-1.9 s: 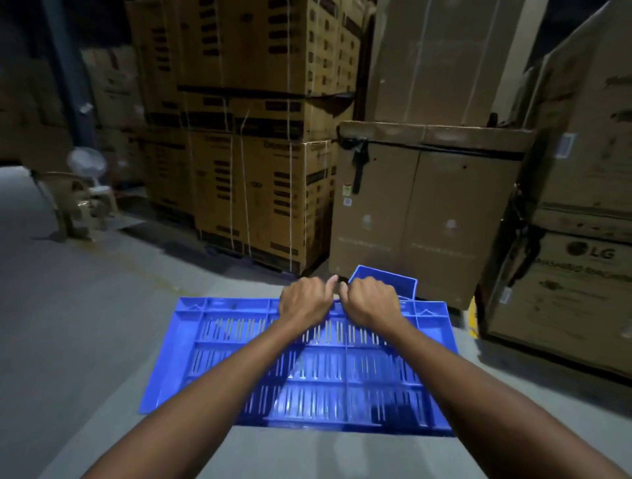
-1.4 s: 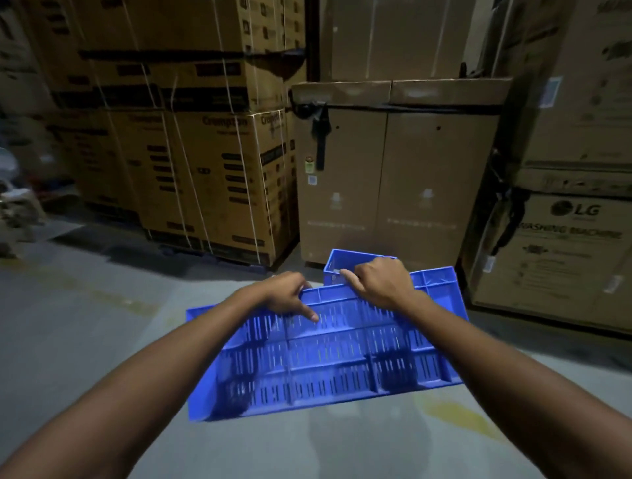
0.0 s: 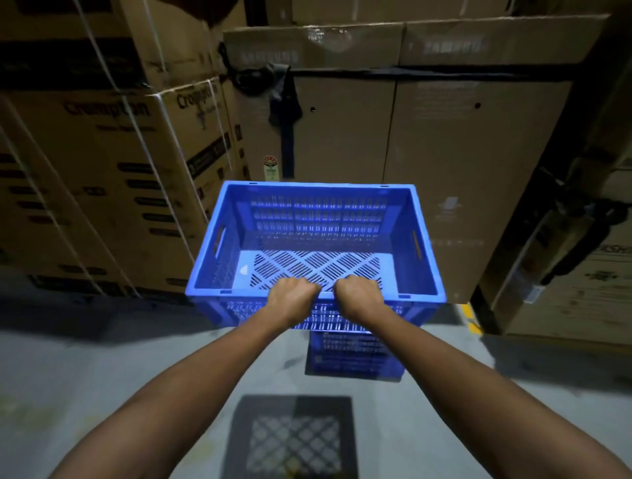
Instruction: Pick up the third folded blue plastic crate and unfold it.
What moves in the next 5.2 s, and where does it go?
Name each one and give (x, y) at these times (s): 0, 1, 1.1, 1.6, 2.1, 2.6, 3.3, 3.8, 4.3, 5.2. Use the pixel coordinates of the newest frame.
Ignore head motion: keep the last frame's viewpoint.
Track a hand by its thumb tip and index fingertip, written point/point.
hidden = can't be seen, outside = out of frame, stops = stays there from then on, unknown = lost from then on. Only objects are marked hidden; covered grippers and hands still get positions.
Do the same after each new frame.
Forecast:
blue slotted plastic crate: (316, 254) (295, 280) (294, 283) (288, 291) (299, 289) (328, 292) (360, 295) stops
left hand: (306, 297)/(309, 295) (286, 302)/(288, 300) (287, 302)/(289, 301) (283, 303)/(286, 302) (294, 303)/(296, 303) (323, 305)/(326, 306) (357, 307)/(360, 307) (359, 306)/(362, 306) (363, 310)/(367, 308) (376, 308)/(368, 306)
right hand: (344, 297)/(341, 294) (306, 298)/(304, 298) (305, 300)/(303, 301) (301, 302)/(299, 302) (314, 304)/(312, 303) (343, 308)/(341, 306) (379, 310)/(376, 310) (379, 310)/(376, 308) (384, 311)/(381, 310) (377, 311)/(376, 308)

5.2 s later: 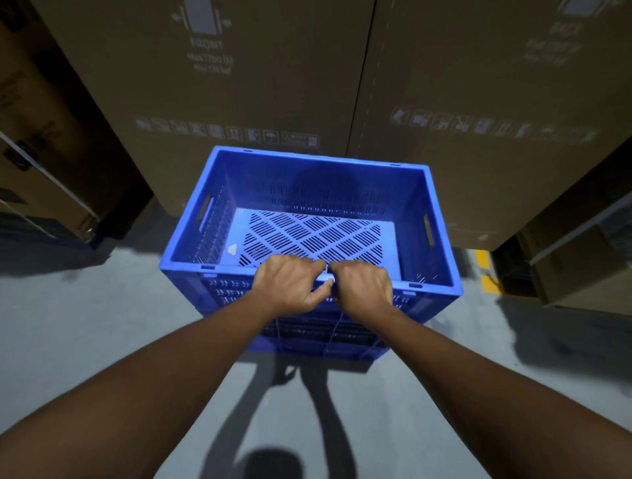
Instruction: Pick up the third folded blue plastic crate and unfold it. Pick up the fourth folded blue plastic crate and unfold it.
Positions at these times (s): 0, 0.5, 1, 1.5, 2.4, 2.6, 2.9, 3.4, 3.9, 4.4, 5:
left hand: (332, 283)/(316, 269) (338, 273)/(328, 227) unknown
right hand: (336, 281)/(335, 276) (334, 307)/(339, 251) unknown

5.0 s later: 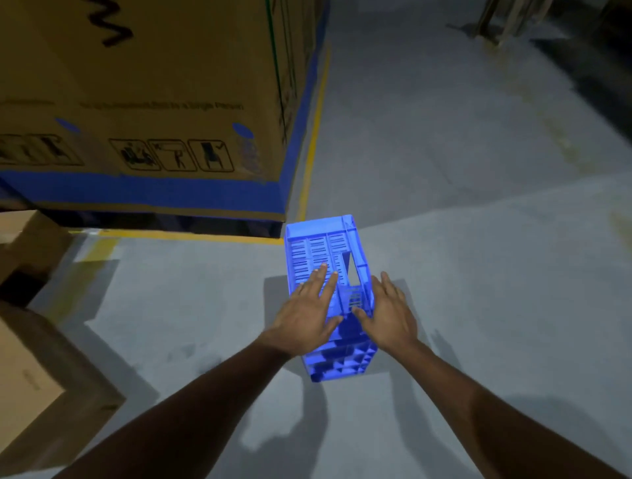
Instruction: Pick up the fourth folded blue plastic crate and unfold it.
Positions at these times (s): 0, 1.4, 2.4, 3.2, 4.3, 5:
blue slotted plastic crate: (329, 296) (429, 253) outside hidden hidden hidden

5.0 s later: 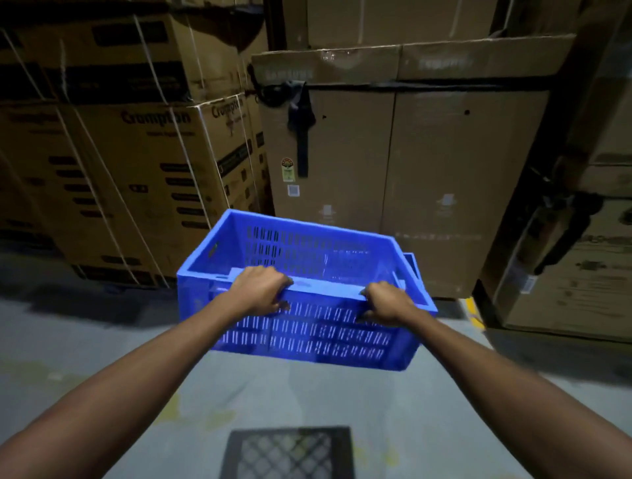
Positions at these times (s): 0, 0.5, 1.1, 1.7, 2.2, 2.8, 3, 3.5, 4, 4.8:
blue slotted plastic crate: (306, 291) (310, 211) (285, 217) (299, 244) (309, 241) (327, 243) (333, 244) (356, 246) (373, 249) (374, 246)
left hand: (289, 304)/(281, 290) (289, 259)/(297, 254) (272, 244)/(274, 242) (284, 261)/(289, 262) (295, 258)/(302, 258) (313, 261)/(320, 259) (319, 262)/(326, 260) (344, 262)/(351, 262) (361, 265)/(370, 263) (353, 251)/(345, 259)
right hand: (358, 319)/(370, 307) (350, 247)/(350, 249) (316, 239)/(314, 239) (324, 261)/(322, 262) (334, 261)/(333, 261) (352, 264)/(353, 264) (357, 265)/(358, 264) (382, 267)/(385, 265) (401, 268)/(405, 266) (368, 269)/(371, 264)

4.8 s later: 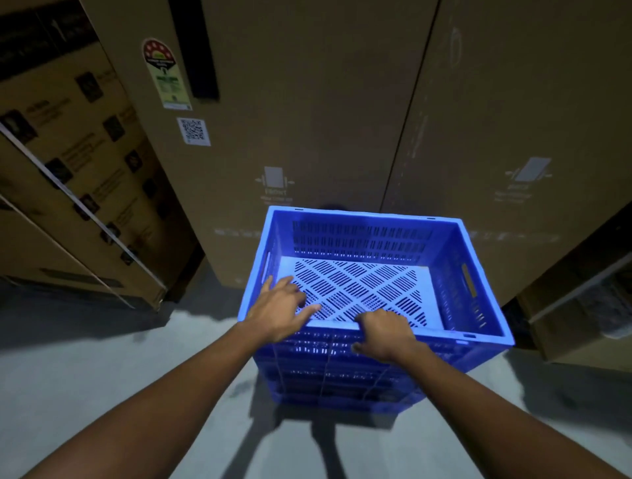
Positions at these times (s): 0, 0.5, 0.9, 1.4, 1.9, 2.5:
blue slotted plastic crate: (367, 286) (359, 282) (356, 275) (361, 284) (364, 284) (367, 285)
left hand: (318, 305)/(300, 311) (284, 301)/(283, 305) (283, 297)/(281, 301) (366, 309)/(352, 314) (381, 307)/(369, 318) (465, 320)/(445, 316)
right hand: (350, 345)/(359, 325) (284, 338)/(294, 325) (293, 325)/(295, 320) (369, 342)/(374, 330) (387, 334)/(385, 324) (456, 347)/(452, 327)

